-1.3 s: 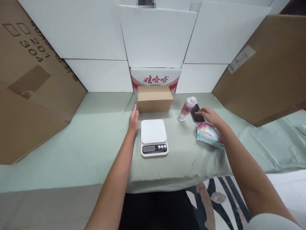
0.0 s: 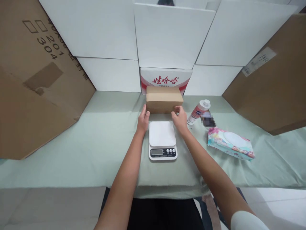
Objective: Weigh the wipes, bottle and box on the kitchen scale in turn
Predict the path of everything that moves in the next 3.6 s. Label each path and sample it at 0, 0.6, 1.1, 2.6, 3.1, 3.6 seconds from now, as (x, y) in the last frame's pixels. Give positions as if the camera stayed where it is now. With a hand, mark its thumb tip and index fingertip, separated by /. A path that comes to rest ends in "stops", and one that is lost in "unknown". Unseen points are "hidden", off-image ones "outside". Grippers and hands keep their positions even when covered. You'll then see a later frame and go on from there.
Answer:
pink and white bottle: (198, 112) (198, 112) (198, 112) (167, 121) (167, 121) (196, 110)
left hand: (149, 110)/(147, 104) (151, 109)/(149, 105) (148, 108)/(148, 105) (138, 107)/(146, 107) stops
right hand: (172, 112)/(173, 108) (164, 109)/(164, 105) (193, 116)/(201, 112) (192, 116)/(193, 125) (167, 130)/(167, 123) (185, 118)/(189, 116)

